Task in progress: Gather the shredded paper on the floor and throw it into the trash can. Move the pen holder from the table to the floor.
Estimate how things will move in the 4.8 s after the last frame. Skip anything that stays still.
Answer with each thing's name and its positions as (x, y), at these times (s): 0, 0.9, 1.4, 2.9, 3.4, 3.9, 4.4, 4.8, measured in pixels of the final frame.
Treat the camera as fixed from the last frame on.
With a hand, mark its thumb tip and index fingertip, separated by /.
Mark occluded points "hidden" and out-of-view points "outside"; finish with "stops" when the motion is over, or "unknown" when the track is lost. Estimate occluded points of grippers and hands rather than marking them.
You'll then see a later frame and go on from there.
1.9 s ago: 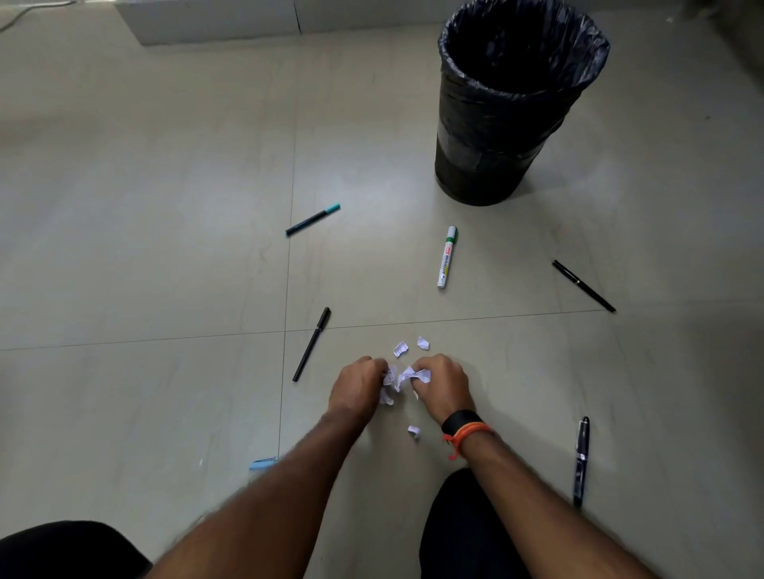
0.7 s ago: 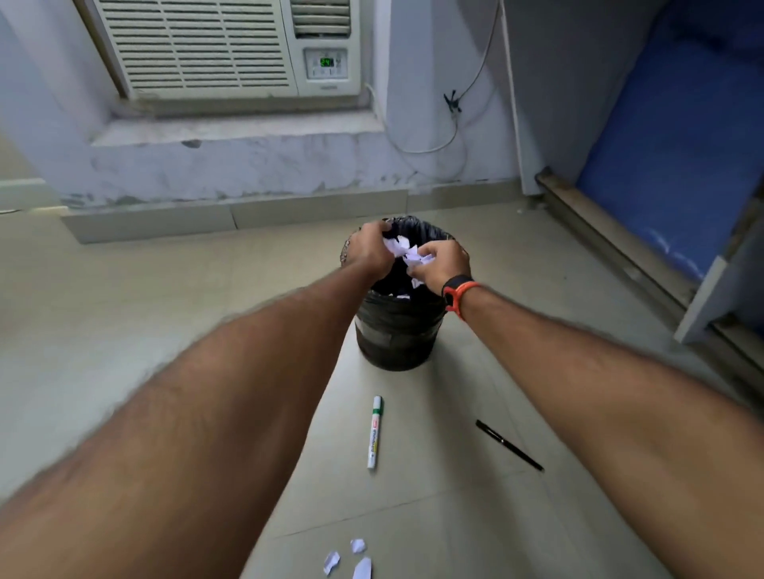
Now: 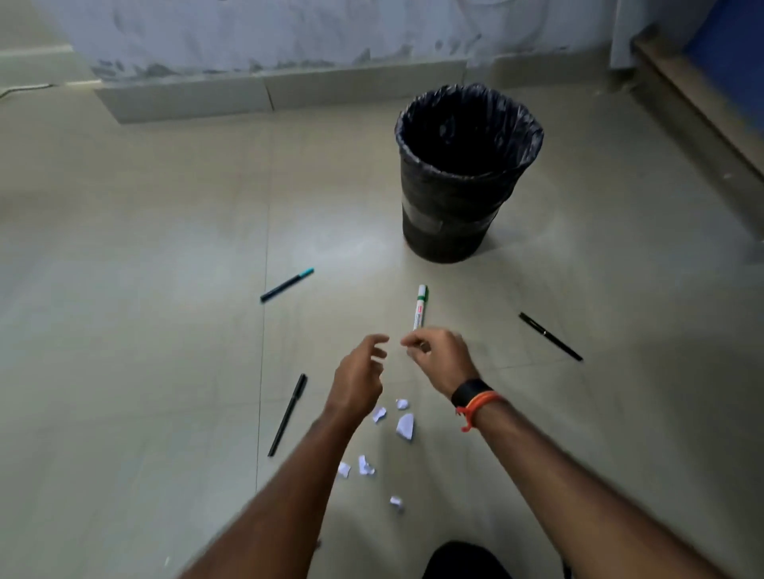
second bunch of white paper scraps: (387, 439) (383, 473) (383, 474) (399, 359) (459, 130) (451, 174) stops
left hand: (369, 370)/(387, 340) (345, 483)/(373, 450) (362, 473)/(380, 445) (389, 357)/(385, 365) (451, 134)/(442, 138) (434, 23)/(438, 30) unknown
right hand: (412, 351)/(401, 343) (397, 518)/(391, 470) (389, 496)/(379, 480) (412, 370)/(413, 372) (487, 123)/(492, 133) (495, 79)/(496, 68) outside unknown

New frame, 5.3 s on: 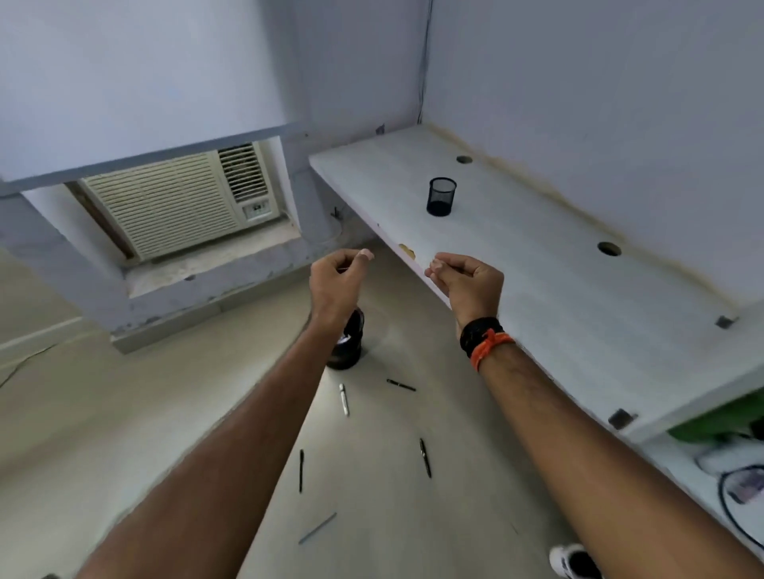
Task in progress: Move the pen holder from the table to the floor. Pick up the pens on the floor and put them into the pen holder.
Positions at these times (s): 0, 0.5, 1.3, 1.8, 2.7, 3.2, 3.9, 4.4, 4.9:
black mesh pen holder: (441, 197) (441, 197) (441, 197) (438, 196) (348, 344) (363, 439) (349, 454) stops
light blue pen: (318, 528) (318, 528) (318, 528) (318, 528) (318, 528) (318, 528) (318, 528) (316, 530) (328, 444)
left hand: (367, 252)/(371, 263) (309, 262)/(315, 263) (380, 222)/(383, 222) (355, 232)/(358, 232) (304, 372)/(310, 370) (322, 459)/(324, 453) (318, 535)/(310, 523) (310, 518)/(308, 539) (327, 440)/(319, 441)
right hand: (436, 268)/(438, 260) (389, 262)/(395, 252) (423, 200)/(449, 202) (424, 190)/(447, 185) (331, 349)/(359, 316) (351, 448)/(365, 415) (345, 467)/(349, 441) (344, 468)/(350, 444) (350, 449)/(358, 424)

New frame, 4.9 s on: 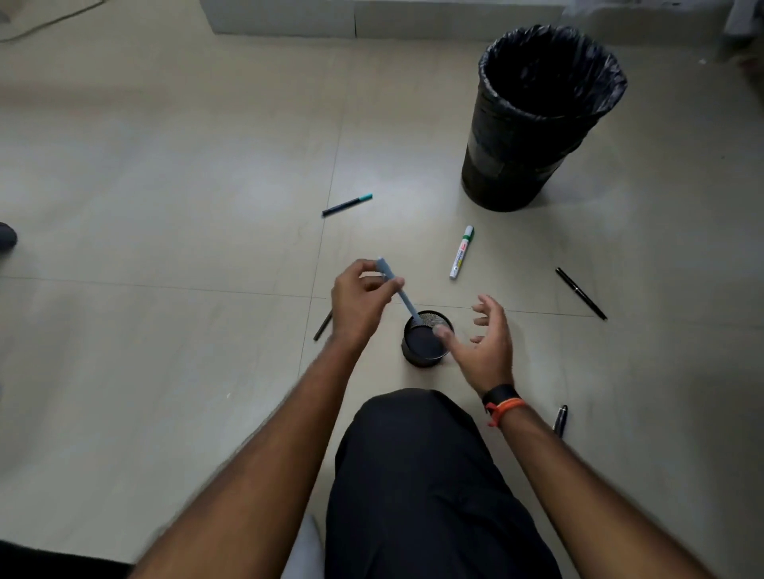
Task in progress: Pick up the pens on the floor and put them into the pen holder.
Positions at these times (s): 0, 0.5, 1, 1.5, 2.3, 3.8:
light blue pen: (400, 293) (426, 325) stops
thick black pen with silver trim: (560, 423) (560, 423) (554, 445) (490, 319) (431, 320) (431, 320)
slim black pen with silver clip: (581, 294) (581, 294) (581, 294) (581, 294) (589, 303) (440, 326)
left hand: (403, 282)/(386, 274) (429, 328)/(421, 321) (397, 325)/(393, 313) (375, 396)/(370, 339) (375, 402)/(372, 333) (375, 369)/(377, 310)
right hand: (436, 329)/(479, 298) (551, 398)/(558, 394) (546, 428)/(565, 434) (492, 322)/(514, 285) (543, 284)/(550, 277) (468, 260)/(471, 270)

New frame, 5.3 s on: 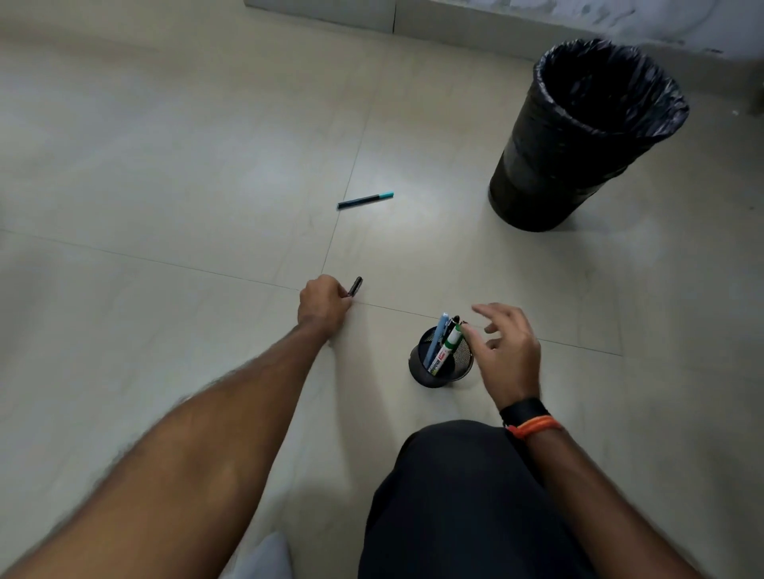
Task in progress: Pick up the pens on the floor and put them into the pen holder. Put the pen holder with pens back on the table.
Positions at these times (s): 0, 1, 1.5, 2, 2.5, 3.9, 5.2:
black mesh pen holder: (441, 358) (441, 358) (441, 358) (441, 358) (441, 358) (388, 23) hidden
light blue pen: (436, 340) (436, 340) (436, 340) (436, 340) (436, 340) outside hidden
thick black pen with silver trim: (449, 332) (449, 332) (449, 332) (449, 332) (449, 332) outside hidden
white marker with green cap: (446, 349) (446, 349) (446, 349) (446, 349) (446, 349) outside hidden
plain black capped pen: (344, 301) (433, 337) (433, 337) (433, 337) (433, 337) outside hidden
dark pen with teal end: (365, 201) (365, 201) (372, 197) (412, 219) (434, 308) outside hidden
left hand: (351, 302)/(348, 302) (439, 283)/(423, 284) (365, 206)/(366, 197) (410, 222)/(411, 218) (439, 312)/(434, 302) (361, 44)/outside unknown
right hand: (466, 328)/(472, 309) (473, 373)/(503, 312) (470, 358)/(500, 306) (472, 357)/(498, 297) (470, 358)/(500, 299) (401, 54)/(409, 9) unknown

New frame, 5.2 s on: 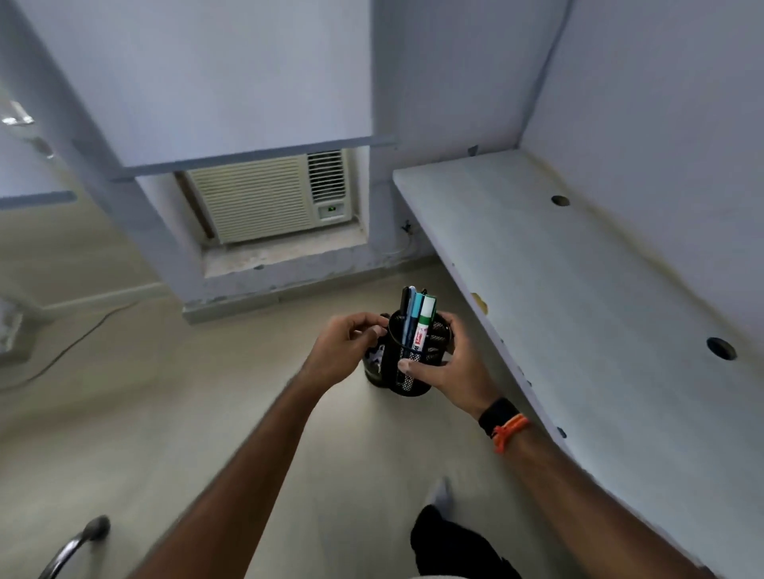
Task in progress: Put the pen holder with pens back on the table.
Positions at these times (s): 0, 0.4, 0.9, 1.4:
black mesh pen holder: (415, 355) (503, 271) (526, 234) (536, 224)
light blue pen: (413, 320) (502, 248) (531, 223) (541, 218)
thick black pen with silver trim: (421, 306) (510, 241) (538, 222) hidden
white marker with green cap: (423, 325) (511, 252) (533, 228) (543, 223)
plain black capped pen: (403, 314) (496, 244) (526, 221) (537, 217)
dark pen with teal end: (409, 316) (501, 245) (529, 222) (540, 219)
left hand: (377, 329)/(390, 327) (460, 255)/(468, 256) (482, 239)/(487, 237) (472, 249)/(477, 235)
right hand: (402, 366)/(424, 318) (492, 275)/(513, 253) (513, 237)/(537, 227) (521, 228)/(549, 223)

